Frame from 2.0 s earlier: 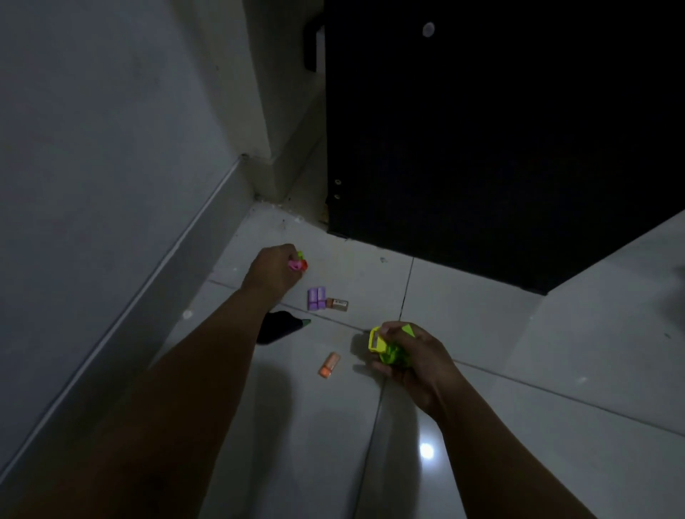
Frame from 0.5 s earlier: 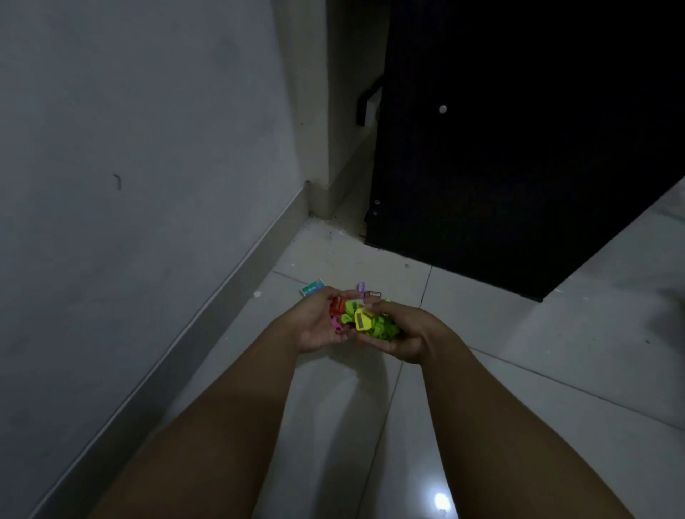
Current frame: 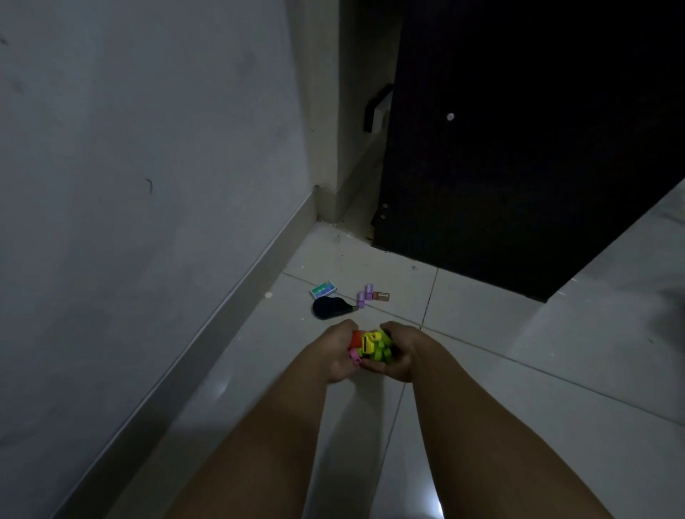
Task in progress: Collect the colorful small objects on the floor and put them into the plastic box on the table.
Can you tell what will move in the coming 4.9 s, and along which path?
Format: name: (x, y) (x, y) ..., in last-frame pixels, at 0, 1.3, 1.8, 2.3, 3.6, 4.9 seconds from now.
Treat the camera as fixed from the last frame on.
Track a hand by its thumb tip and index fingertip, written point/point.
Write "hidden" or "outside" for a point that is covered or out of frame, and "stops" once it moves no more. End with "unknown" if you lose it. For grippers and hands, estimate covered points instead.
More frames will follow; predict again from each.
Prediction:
bunch of green and yellow clips: (376, 345) hidden hidden hidden outside outside
bunch of pink and red clips: (355, 347) hidden hidden hidden outside hidden

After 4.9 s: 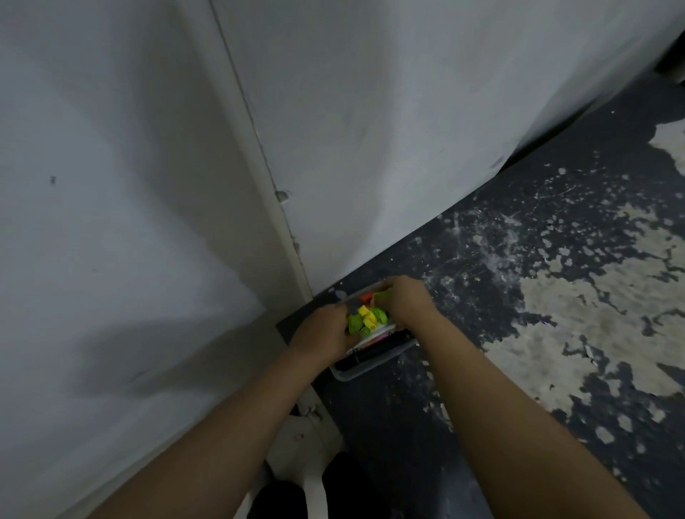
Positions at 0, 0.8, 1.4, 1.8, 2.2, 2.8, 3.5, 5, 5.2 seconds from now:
bunch of green and yellow clips: (367, 319) (367, 317) (369, 318) (369, 311) (373, 305) (370, 311) (384, 315) (384, 315) hidden
left hand: (362, 331)/(351, 318) (346, 330)/(353, 304) (342, 324)/(350, 308) (336, 326)/(357, 310) (341, 345)/(343, 331) (348, 342)/(350, 319) (262, 393)/(277, 366) (212, 451)/(231, 433) (241, 436)/(257, 425)
right hand: (375, 296)/(378, 291) (385, 305)/(374, 295) (390, 311)/(384, 302) (375, 330)/(376, 324) (369, 327)/(357, 322) (389, 322)/(384, 300) (317, 399)/(324, 376) (233, 479)/(254, 455) (265, 464)/(277, 443)

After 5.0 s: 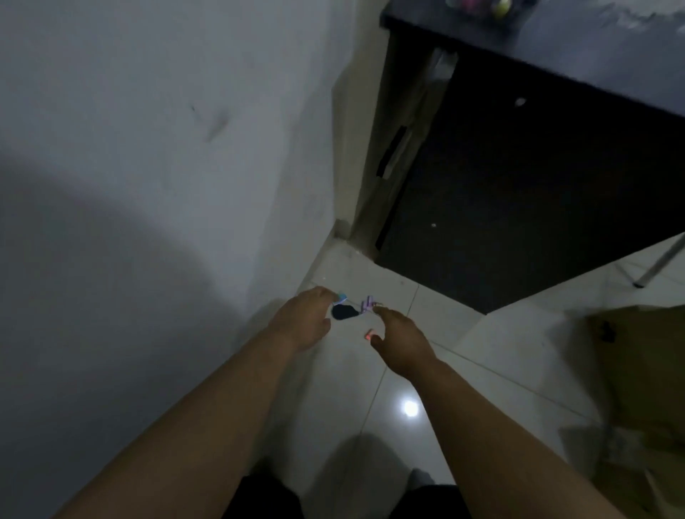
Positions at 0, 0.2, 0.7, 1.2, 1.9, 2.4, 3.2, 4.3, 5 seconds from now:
small purple blocks: (367, 304) (367, 304) (367, 304) (366, 308) (366, 314) (370, 294) (380, 305) (381, 314) (381, 315)
small orange block: (368, 335) (368, 335) (369, 329) (370, 323) (371, 311) (376, 302) (372, 300) (374, 310) hidden
black and green correction tape: (344, 311) (344, 311) (344, 311) (344, 311) (344, 311) (344, 311) (350, 315) (353, 307) (363, 300)
small teal box: (340, 299) (340, 299) (340, 299) (340, 299) (340, 299) (340, 299) hidden hidden (373, 301)
left hand: (326, 318)/(336, 292) (333, 322)/(341, 305) (356, 313)/(361, 306) (360, 307)/(380, 295) (367, 315)/(366, 308) (371, 299)/(368, 292) (352, 313)/(353, 299) (355, 315)/(349, 309) (365, 300)/(368, 293)
right hand: (370, 336)/(375, 305) (375, 337)/(373, 313) (366, 330)/(364, 317) (374, 322)/(372, 320) (373, 312)/(371, 306) (376, 292)/(364, 290) (380, 296)/(371, 295) (377, 305)/(373, 306) (374, 305)/(370, 303)

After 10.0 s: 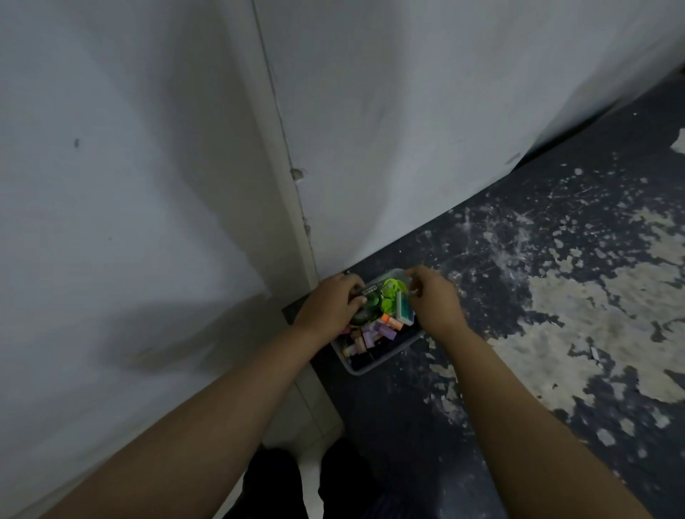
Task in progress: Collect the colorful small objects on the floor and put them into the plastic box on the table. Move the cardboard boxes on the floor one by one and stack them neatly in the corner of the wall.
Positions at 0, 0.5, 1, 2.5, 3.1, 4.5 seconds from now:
black and green correction tape: (367, 303) (367, 301) (370, 305) (330, 350) (330, 350) hidden
small teal box: (404, 308) (401, 300) (404, 305) (369, 363) (369, 363) hidden
left hand: (366, 297)/(363, 289) (369, 319)/(364, 282) (368, 316)/(370, 284) outside/(29, 509) outside outside
right hand: (414, 294)/(407, 275) (404, 305)/(402, 284) (417, 302)/(406, 293) (124, 516)/(129, 471) outside outside

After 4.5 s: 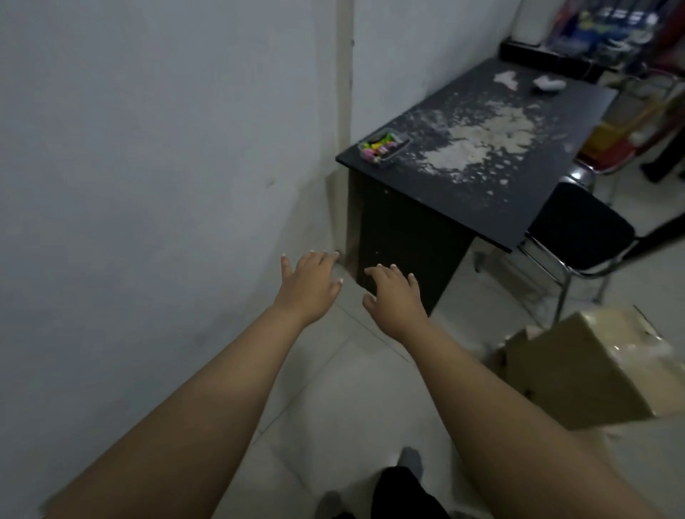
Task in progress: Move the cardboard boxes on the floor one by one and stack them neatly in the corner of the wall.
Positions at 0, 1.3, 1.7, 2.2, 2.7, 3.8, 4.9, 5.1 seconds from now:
taped cardboard box with printed symbols: (594, 369) (594, 369) (594, 369) (594, 369) (601, 367) (561, 386) (433, 375) (398, 366)
left hand: (340, 275)/(335, 249) (615, 394)/(616, 361) (638, 403)/(641, 373) (642, 344)/(649, 326) (668, 341)/(671, 329) (628, 310)/(605, 310) (434, 317)/(424, 324) (379, 326)/(371, 331)
right hand: (364, 294)/(367, 265) (653, 425)/(655, 395) (678, 439)/outside (673, 375)/outside outside outside (525, 362)/(536, 372) (475, 347)/(490, 346)

